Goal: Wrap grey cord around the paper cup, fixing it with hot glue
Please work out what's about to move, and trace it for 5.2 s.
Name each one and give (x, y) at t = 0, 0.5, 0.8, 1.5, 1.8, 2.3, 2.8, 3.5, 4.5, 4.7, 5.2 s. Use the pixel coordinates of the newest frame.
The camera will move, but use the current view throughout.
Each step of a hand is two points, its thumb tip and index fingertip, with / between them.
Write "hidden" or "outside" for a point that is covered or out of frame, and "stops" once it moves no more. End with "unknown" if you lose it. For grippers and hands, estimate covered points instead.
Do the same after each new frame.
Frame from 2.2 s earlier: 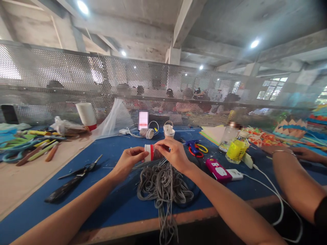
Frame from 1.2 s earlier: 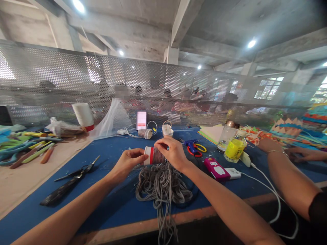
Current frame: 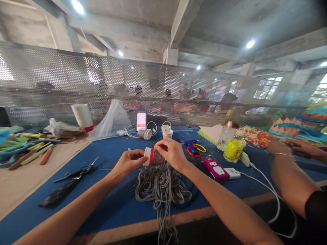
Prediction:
white paper cup with red band: (152, 157) (153, 157) (153, 157) (153, 158) (153, 158) (154, 158) (153, 159) (154, 159) (153, 157) (153, 155) (152, 151)
left hand: (148, 158)/(148, 160) (149, 158)/(149, 161) (149, 158)/(148, 160) (149, 159)/(149, 162) (149, 159)/(150, 161) (150, 160)/(150, 162) (150, 160)/(150, 162) (150, 160)/(151, 162) (148, 158)/(148, 161) (147, 155)/(147, 158) (143, 149)/(145, 151)
right hand: (157, 146)/(156, 148) (156, 147)/(156, 148) (157, 146)/(156, 148) (156, 147)/(156, 148) (157, 147)/(156, 149) (157, 148)/(156, 150) (156, 149)/(156, 150) (156, 149)/(156, 151) (159, 145)/(156, 146) (163, 143)/(159, 141) (159, 147)/(158, 144)

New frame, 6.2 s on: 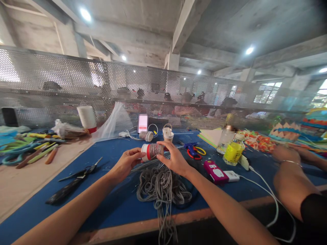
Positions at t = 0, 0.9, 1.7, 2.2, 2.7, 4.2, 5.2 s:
white paper cup with red band: (152, 151) (151, 148) (149, 147) (149, 147) (147, 142) (145, 150) (145, 147)
blue hot glue gun: (191, 148) (191, 148) (189, 147) (190, 146) hidden (164, 154) (161, 157)
left hand: (146, 153)/(146, 155) (146, 152)/(147, 152) (145, 151)/(145, 150) (144, 151)/(146, 150) (143, 147)/(143, 147) (141, 149)/(143, 148) (139, 149)/(141, 147)
right hand: (159, 156)/(157, 143) (163, 150)/(162, 150) (189, 149)/(193, 145) (192, 149)/(194, 148) unknown

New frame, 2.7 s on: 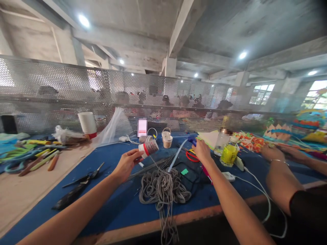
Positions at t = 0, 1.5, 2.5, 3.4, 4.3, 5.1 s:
white paper cup with red band: (148, 147) (146, 154) (146, 151) stops

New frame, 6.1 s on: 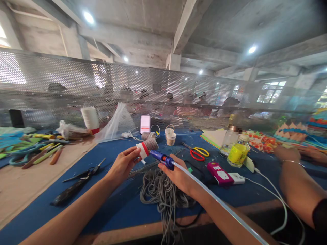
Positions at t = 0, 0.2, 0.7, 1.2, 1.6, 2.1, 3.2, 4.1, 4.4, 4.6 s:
blue hot glue gun: (164, 159) (164, 160) (164, 160) (164, 160) (164, 160) (168, 154) (203, 139) (193, 149) stops
right hand: (161, 165)/(166, 168) (161, 165)/(167, 168) (161, 165)/(166, 169) (161, 165)/(166, 168) (161, 165)/(166, 169) (163, 160)/(163, 158) (201, 143)/(203, 142) (163, 150)/(162, 149) (154, 160)/(153, 158) (157, 156)/(156, 157)

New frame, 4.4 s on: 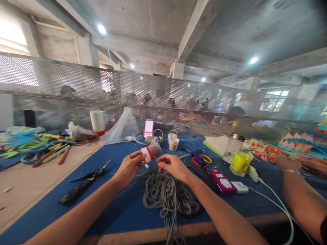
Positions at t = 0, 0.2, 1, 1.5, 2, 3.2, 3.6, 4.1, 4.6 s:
white paper cup with red band: (151, 151) (153, 154) (157, 163) (158, 164) (158, 165) (159, 167) stops
left hand: (147, 155)/(148, 152) (149, 156)/(150, 153) (154, 163)/(156, 159) (155, 164)/(158, 162) (156, 166)/(159, 163) (156, 167)/(158, 166) stops
right hand: (157, 164)/(156, 163) (161, 160)/(160, 161) (161, 159)/(161, 159) (162, 158)/(162, 158) (162, 158)/(162, 159) (162, 159)/(163, 160) stops

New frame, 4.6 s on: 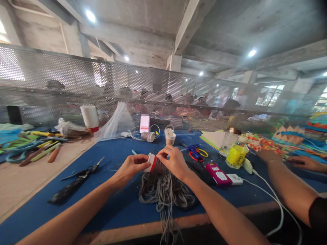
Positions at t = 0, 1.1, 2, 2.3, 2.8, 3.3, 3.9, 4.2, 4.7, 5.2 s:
white paper cup with red band: (155, 163) (155, 164) (154, 156) (154, 155) (152, 154) (150, 152) (150, 154) (150, 153) (148, 151) (146, 149)
blue hot glue gun: (193, 149) (193, 149) (193, 149) (193, 149) (193, 149) (193, 149) (192, 149) (198, 139) (186, 133) (169, 146)
left hand: (152, 163)/(154, 162) (152, 164)/(154, 163) (149, 158)/(152, 156) (147, 155)/(149, 156) (146, 155)/(148, 157) (144, 152)/(144, 154) (144, 153)/(144, 155) (143, 152)/(144, 154) (142, 151)/(143, 152) (140, 149)/(141, 149)
right hand: (158, 155)/(159, 157) (158, 156)/(159, 158) (160, 150)/(160, 151) (160, 151)/(160, 148) (164, 147)/(163, 144) (195, 140)/(197, 139) (193, 150)/(196, 149) (197, 141)/(200, 141) (181, 136)/(179, 137) (163, 152)/(163, 155)

